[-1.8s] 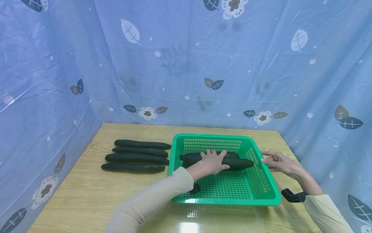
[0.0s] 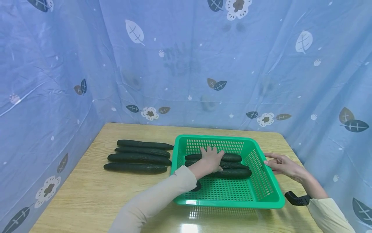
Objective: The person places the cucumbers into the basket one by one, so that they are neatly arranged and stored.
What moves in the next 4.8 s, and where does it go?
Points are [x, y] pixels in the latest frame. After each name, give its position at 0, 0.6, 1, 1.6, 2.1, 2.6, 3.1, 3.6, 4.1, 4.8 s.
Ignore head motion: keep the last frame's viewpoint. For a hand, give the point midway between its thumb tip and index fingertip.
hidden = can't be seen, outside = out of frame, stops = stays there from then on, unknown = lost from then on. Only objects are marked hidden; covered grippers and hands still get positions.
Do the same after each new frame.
straight dark green cucumber: [135, 168] [135, 168] [135, 168] [135, 168] [135, 168] [135, 168] [136, 167] [136, 167] [136, 168] [132, 159]
left hand: [225, 163] [220, 156] [211, 155] [192, 152] [174, 160] [160, 168] [144, 170] [143, 169] [143, 169] [141, 158]

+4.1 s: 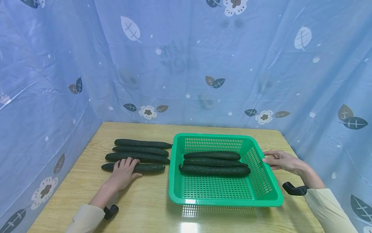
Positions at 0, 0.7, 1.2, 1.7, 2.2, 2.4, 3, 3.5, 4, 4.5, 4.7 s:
straight dark green cucumber: [134, 168] [129, 158] [137, 150] [154, 147] [172, 147] [179, 148] [202, 149] [215, 152] [220, 160] [218, 167] [218, 169]
left hand: [141, 169] [138, 158] [148, 151] [164, 148] [182, 148] [189, 148] [212, 151] [227, 151] [232, 159] [231, 166] [231, 168]

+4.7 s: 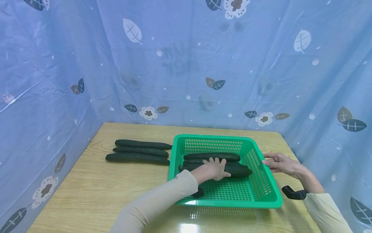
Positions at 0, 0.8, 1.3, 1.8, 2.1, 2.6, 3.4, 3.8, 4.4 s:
straight dark green cucumber: [217, 170] [218, 180] stops
left hand: [230, 169] [226, 178] [224, 178] [224, 169] [222, 164] [216, 160] [195, 154] [180, 150] [159, 157]

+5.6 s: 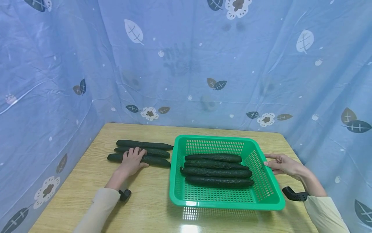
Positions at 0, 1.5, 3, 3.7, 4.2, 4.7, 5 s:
long dark green cucumber: [139, 159] [140, 148] [198, 158] [214, 166] [221, 177] [219, 183] [219, 187]
left hand: [148, 160] [149, 148] [202, 159] [222, 168] [231, 179] [229, 185] [229, 189]

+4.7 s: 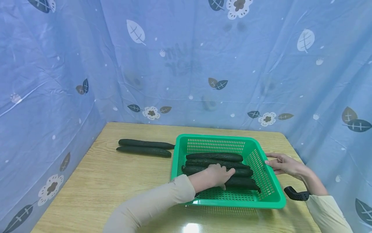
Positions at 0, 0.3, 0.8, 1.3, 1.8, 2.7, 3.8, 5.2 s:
long dark green cucumber: [220, 181] [220, 186] [219, 192] stops
left hand: [230, 184] [230, 188] [228, 188] [222, 179] [217, 167] [182, 151] [152, 151] [150, 146]

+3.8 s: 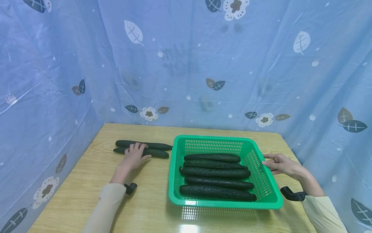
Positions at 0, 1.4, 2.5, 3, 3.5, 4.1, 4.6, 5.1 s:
slim tapered dark green cucumber: [141, 152] [139, 147] [172, 134] [189, 135] [203, 137] [213, 142] [218, 148] [217, 156]
left hand: [150, 152] [148, 147] [181, 134] [197, 135] [212, 137] [223, 141] [227, 147] [227, 155]

